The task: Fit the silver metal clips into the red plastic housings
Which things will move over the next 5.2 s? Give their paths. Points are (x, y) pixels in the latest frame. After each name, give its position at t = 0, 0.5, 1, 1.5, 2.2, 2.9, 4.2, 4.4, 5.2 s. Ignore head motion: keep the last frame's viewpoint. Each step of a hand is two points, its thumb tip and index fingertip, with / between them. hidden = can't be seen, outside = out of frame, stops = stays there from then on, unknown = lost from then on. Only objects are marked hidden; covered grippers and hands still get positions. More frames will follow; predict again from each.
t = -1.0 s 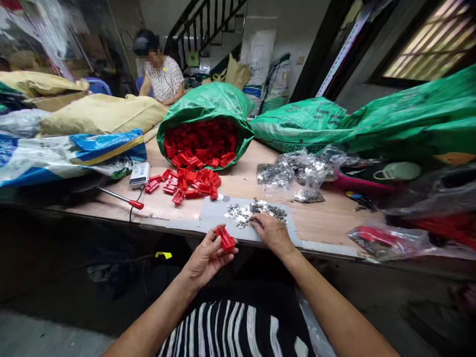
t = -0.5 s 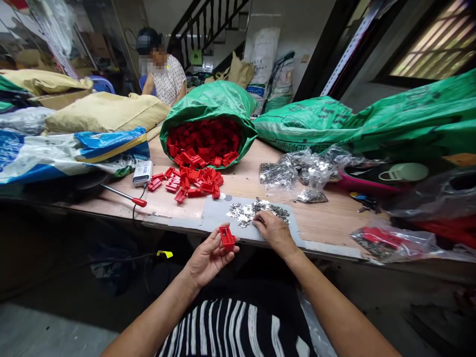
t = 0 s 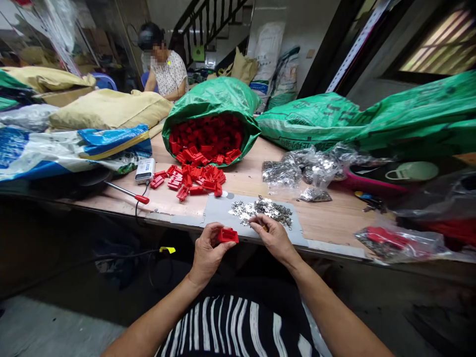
red plastic housing: (228, 235) (226, 236) (227, 239) (229, 239) (229, 237) (226, 236) (232, 208) (235, 211) (231, 210)
small yellow-handled pick tool: (260, 225) (247, 234) (248, 235) (247, 235) (253, 234) hidden hidden hidden hidden
silver metal clip: (250, 224) (236, 232) (234, 233) hidden hidden hidden hidden hidden hidden
left hand: (234, 242)/(224, 228) (231, 242)/(225, 230) (234, 245)/(230, 230) (235, 245)/(233, 231) (237, 244)/(228, 231) (233, 242)/(224, 230) (237, 216)/(247, 210) (233, 218)/(249, 212) (235, 214)/(231, 200)
right hand: (252, 222)/(250, 223) (237, 233)/(237, 235) (239, 233)/(237, 231) (239, 237)/(239, 238) (244, 230)/(242, 230) (255, 215)/(252, 215) (274, 216)/(272, 215) (274, 217)/(272, 215) (278, 214)/(275, 212)

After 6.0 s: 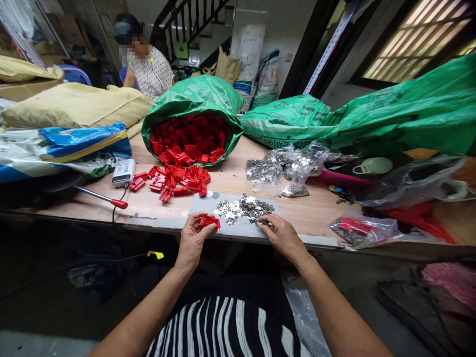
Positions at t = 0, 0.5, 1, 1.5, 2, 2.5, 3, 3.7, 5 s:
red plastic housing: (210, 221) (208, 226) (210, 228) (219, 233) (219, 235) (224, 242) (227, 248) (210, 234) (210, 229)
small yellow-handled pick tool: (266, 224) (269, 225) (255, 229) (242, 231) (239, 230) (241, 233) (244, 241) hidden (234, 226)
silver metal clip: hidden hidden (248, 226) (231, 231) (228, 228) hidden hidden hidden hidden
left hand: (215, 223)/(207, 215) (213, 226)/(205, 219) (216, 229)/(207, 222) (225, 239)/(219, 224) (224, 240)/(220, 226) (228, 244)/(228, 232) (233, 256)/(231, 239) (215, 238)/(207, 225) (212, 229)/(209, 216)
right hand: (262, 224)/(258, 222) (263, 223)/(259, 222) (252, 228)/(248, 226) (233, 230)/(232, 230) (234, 230)/(228, 229) (229, 235)/(236, 235) (234, 247)/(243, 244) (241, 218)/(238, 218) (225, 227)/(220, 225)

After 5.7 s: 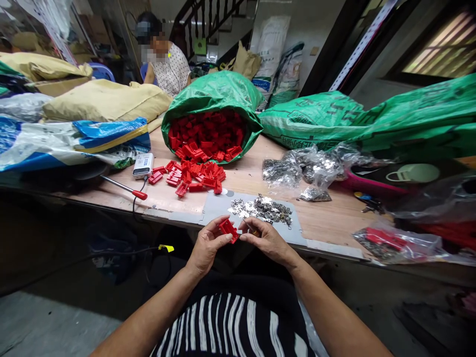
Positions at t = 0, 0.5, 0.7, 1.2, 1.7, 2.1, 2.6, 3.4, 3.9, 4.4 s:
red plastic housing: (228, 230) (230, 232) (225, 229) (219, 223) (219, 222) (220, 222) (215, 221) (228, 231) (226, 242) hidden
small yellow-handled pick tool: (249, 228) (248, 233) (249, 231) (241, 229) (229, 229) (231, 227) (240, 226) hidden hidden hidden
left hand: (232, 235)/(229, 217) (236, 242)/(231, 223) (233, 238)/(226, 221) (225, 230)/(226, 215) (224, 229)/(227, 214) (225, 229)/(227, 217) (223, 222)/(219, 215) (223, 223)/(228, 224) (225, 233)/(221, 241) (228, 243)/(225, 239)
right hand: (239, 236)/(239, 230) (236, 236)/(239, 232) (239, 231)/(236, 225) (237, 231)/(232, 227) (234, 229)/(228, 228) (232, 227)/(226, 229) (241, 227)/(233, 223) (239, 234)/(230, 226) (233, 216)/(227, 215) (222, 196)/(216, 188)

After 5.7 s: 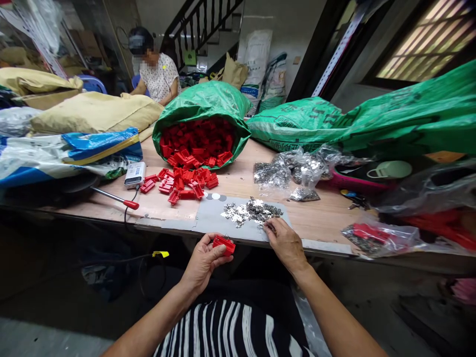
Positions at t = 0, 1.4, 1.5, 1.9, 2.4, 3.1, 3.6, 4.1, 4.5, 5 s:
red plastic housing: (224, 245) (223, 246) (223, 246) (223, 246) (228, 253) (229, 256) (219, 242) (216, 239) (219, 239) (223, 244)
small yellow-handled pick tool: hidden (239, 244) (239, 244) (241, 243) (246, 244) (245, 249) (246, 227) (243, 229) (240, 231) (240, 235)
silver metal clip: hidden hidden hidden hidden hidden hidden hidden (238, 220) (228, 232) hidden
left hand: (226, 244)/(221, 237) (233, 253)/(227, 236) (232, 253)/(226, 235) (230, 252)/(225, 236) (234, 257)/(234, 242) (238, 268)/(235, 250) (225, 247)/(219, 233) (223, 244)/(217, 228) (228, 244)/(222, 230) (229, 248)/(229, 232)
right hand: (267, 226)/(264, 226) (235, 244)/(232, 247) (236, 244)/(232, 247) (235, 244)/(233, 251) (233, 246)/(241, 246) (238, 259)/(244, 254) (242, 227)/(239, 226) (240, 221)/(239, 221) (226, 230)/(230, 234) (228, 233)/(235, 241)

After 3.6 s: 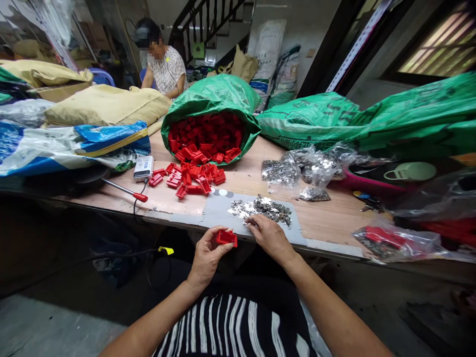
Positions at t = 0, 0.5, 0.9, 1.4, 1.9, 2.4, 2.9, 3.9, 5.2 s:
red plastic housing: (227, 238) (224, 235) (227, 235) (231, 241) (229, 234) (223, 229) (223, 224) (222, 226) (225, 235)
small yellow-handled pick tool: (254, 225) (251, 227) (248, 229) (248, 233) (249, 232) (245, 228) (234, 232) (233, 230) hidden
silver metal clip: hidden (245, 217) (235, 229) hidden hidden hidden hidden hidden hidden
left hand: (232, 244)/(226, 229) (231, 241)/(224, 225) (235, 241)/(230, 226) (236, 245)/(237, 228) (235, 239)/(230, 220) (228, 235)/(229, 222) (226, 230)/(232, 215) (227, 232)/(230, 220) (219, 225)/(224, 226)
right hand: (250, 225)/(246, 224) (247, 219)/(246, 219) (234, 227)/(237, 231) (236, 230)/(242, 238) (239, 232)/(246, 238) (242, 229)/(236, 226) (238, 232)/(234, 231) (235, 229)/(231, 229) (236, 238)/(227, 226)

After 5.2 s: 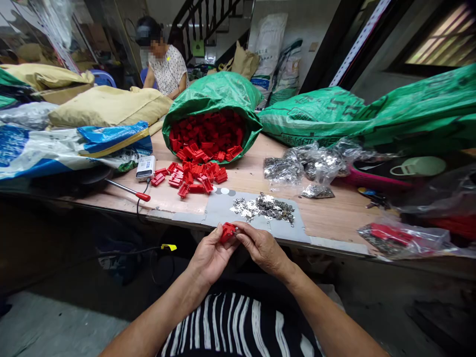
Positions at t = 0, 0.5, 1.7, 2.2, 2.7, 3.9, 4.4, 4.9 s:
red plastic housing: hidden hidden (218, 230) (233, 240) (234, 240) (233, 238) (236, 234) (236, 233)
small yellow-handled pick tool: hidden hidden (236, 240) hidden hidden (266, 216) (265, 219) (264, 222)
left hand: (222, 223)/(227, 224) (223, 229)/(225, 233) (216, 224)/(218, 220) (230, 234)/(230, 230) (230, 234)/(230, 230) (233, 233)/(231, 228) (242, 235)/(231, 225) (243, 236)/(231, 224)
right hand: (238, 236)/(230, 224) (238, 222)/(230, 222) (232, 245)/(222, 239) (272, 216)/(270, 216) (270, 209)/(269, 211) (255, 218)/(254, 219) unknown

